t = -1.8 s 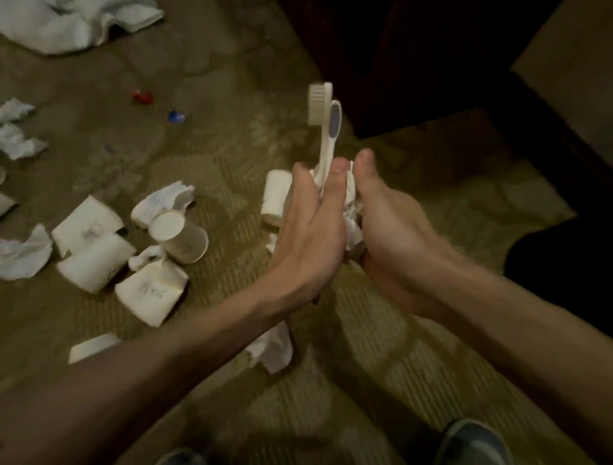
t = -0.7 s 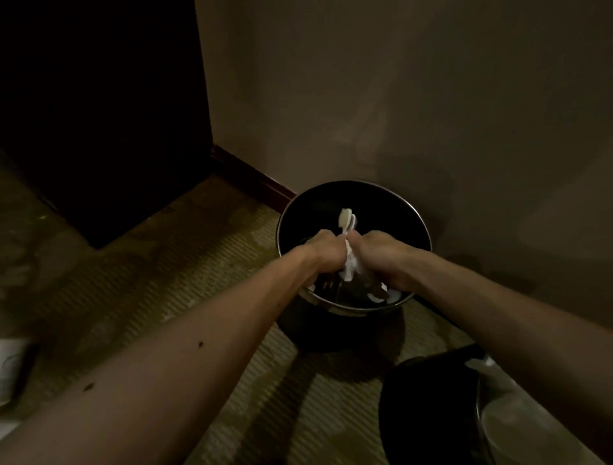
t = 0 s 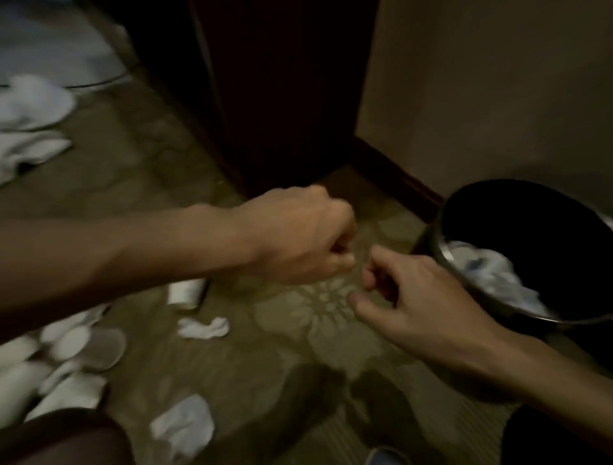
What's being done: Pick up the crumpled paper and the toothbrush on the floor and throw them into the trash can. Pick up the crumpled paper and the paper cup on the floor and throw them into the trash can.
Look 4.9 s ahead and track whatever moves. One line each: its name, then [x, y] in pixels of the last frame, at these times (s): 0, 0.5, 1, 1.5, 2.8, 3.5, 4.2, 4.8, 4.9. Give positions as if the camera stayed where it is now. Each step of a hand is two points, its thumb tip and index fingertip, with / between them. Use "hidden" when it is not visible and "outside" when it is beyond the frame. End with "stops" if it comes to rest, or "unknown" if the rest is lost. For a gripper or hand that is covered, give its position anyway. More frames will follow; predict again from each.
crumpled white paper: [184, 425] [184, 425] [178, 438] [156, 405] hidden hidden hidden hidden hidden
small crumpled paper: [59, 376] [59, 376] [59, 376] [59, 376] [59, 376] [74, 378] outside outside outside
crumpled white paper: [72, 323] [72, 323] [72, 323] [72, 323] [72, 323] [72, 323] [55, 340] outside outside
left hand: [358, 251]/[326, 251] [125, 442]/[130, 424] [157, 429]/[168, 421] [145, 387]/[166, 380] [53, 398]/[79, 387] [73, 370]/[67, 387] [1, 394]/outside outside outside
right hand: [346, 297]/[373, 292] [172, 439]/[161, 405] [181, 441]/[182, 439] [163, 380]/[153, 381] [78, 420]/[63, 422] [70, 390]/[59, 393] [47, 345]/[55, 334] outside outside

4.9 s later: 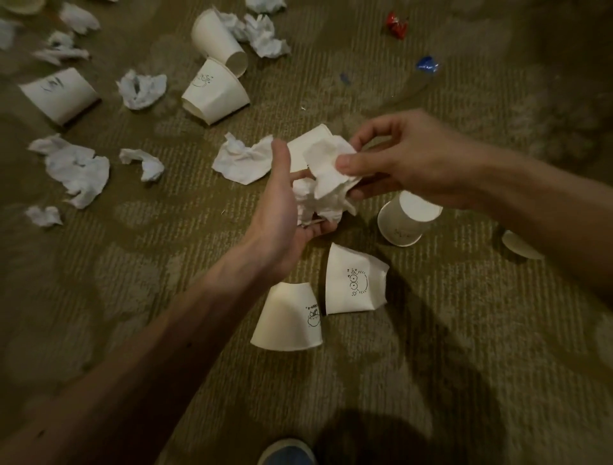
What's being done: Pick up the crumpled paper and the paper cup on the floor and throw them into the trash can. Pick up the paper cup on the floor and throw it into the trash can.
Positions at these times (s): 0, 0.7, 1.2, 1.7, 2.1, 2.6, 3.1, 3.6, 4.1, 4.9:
crumpled white paper: [331, 171] [315, 297] [332, 313] [529, 311] hidden hidden hidden hidden hidden hidden
crushed paper cup with cartoon face: [355, 280] [355, 280] [374, 282] outside hidden hidden hidden hidden hidden hidden
paper cup with smiley and lettering: [522, 244] [522, 244] [522, 244] [522, 244] [522, 244] [522, 244] [522, 244] [522, 244] [522, 244] [539, 231]
left hand: [279, 141]/[335, 166] [326, 263]/[315, 265] [347, 278]/[328, 261] [569, 263]/[549, 280] unknown
right hand: [344, 169]/[342, 159] [352, 258]/[343, 247] [375, 282]/[379, 259] [598, 299]/outside unknown

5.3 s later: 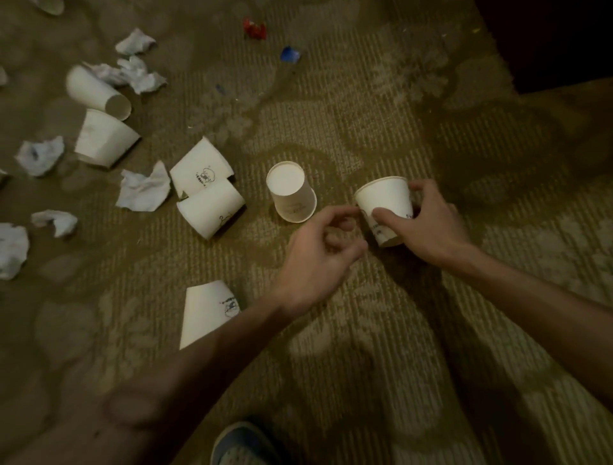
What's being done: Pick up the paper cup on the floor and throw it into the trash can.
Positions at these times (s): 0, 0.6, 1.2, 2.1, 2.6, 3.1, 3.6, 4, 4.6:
paper cup with smiley and lettering: [386, 209] [380, 215] [293, 262] [230, 305] [304, 281] hidden hidden outside hidden
paper cup with cartoon face: [291, 192] [297, 189] [273, 309] [177, 331] [263, 302] outside hidden outside outside
flattened paper cup with logo: [208, 311] [208, 311] [208, 311] [210, 312] [371, 286] outside hidden hidden hidden
left hand: [364, 243]/[361, 207] [326, 195]/[275, 155] [278, 284]/[280, 277] [166, 311]/[190, 307] [277, 281]/[284, 276] unknown
right hand: [374, 209]/[408, 182] [369, 216]/[394, 194] [270, 262]/[282, 268] [205, 300]/[213, 308] [293, 260]/[303, 246] unknown

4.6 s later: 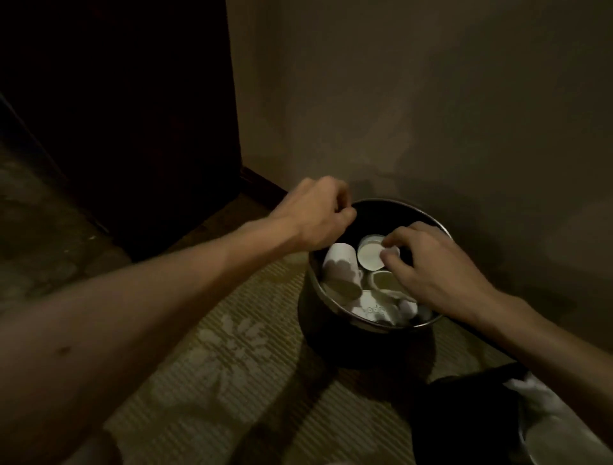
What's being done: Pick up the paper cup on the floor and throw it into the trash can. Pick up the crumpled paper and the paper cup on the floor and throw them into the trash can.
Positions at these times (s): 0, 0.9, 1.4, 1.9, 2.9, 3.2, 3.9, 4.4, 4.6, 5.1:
left hand: [355, 206]/[346, 215] outside outside outside outside outside outside outside outside outside
right hand: [379, 249]/[378, 247] outside outside outside outside outside outside outside outside outside

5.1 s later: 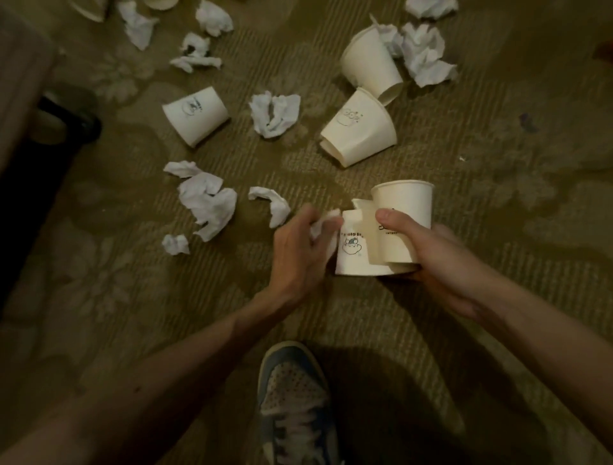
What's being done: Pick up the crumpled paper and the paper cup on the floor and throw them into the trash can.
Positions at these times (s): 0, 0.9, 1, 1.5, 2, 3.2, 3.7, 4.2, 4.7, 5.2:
paper cup with outline drawing: [402, 221] [331, 221] [326, 222] [316, 223] [317, 217] outside hidden hidden hidden hidden
flattened paper cup with logo: [362, 244] [299, 247] [294, 249] [286, 250] [287, 246] [531, 220] hidden hidden hidden hidden
large crumpled white paper: [206, 199] [206, 199] [206, 199] [206, 199] [211, 183] [538, 159] hidden hidden hidden hidden
left hand: [335, 217]/[325, 229] [223, 222]/[232, 210] [191, 227]/[191, 211] [189, 218]/[187, 228] [239, 196]/[207, 186] [527, 124]/[543, 135] unknown
right hand: [378, 221]/[368, 227] [306, 222]/[307, 229] [301, 224]/[303, 232] [292, 225]/[295, 234] [290, 220]/[295, 232] [606, 159]/[573, 173] unknown

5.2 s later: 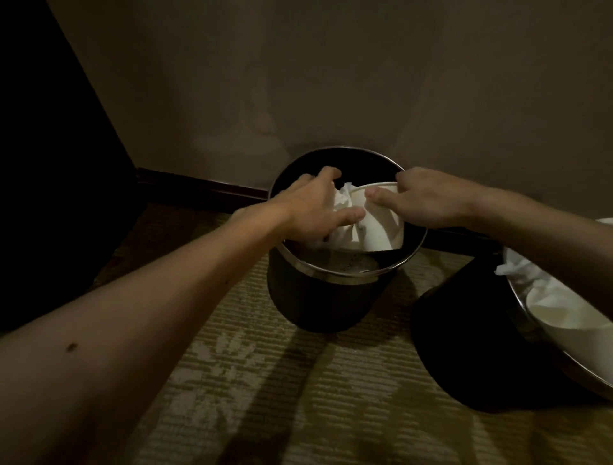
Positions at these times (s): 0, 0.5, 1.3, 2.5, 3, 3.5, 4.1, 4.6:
paper cup with outline drawing: [380, 217] [385, 244] hidden hidden hidden hidden hidden hidden
large crumpled white paper: [346, 211] [304, 209] hidden hidden hidden hidden hidden hidden
left hand: [362, 206]/[338, 167] [185, 187]/[103, 223] unknown
right hand: [365, 187]/[394, 205] [191, 279]/[229, 282] unknown

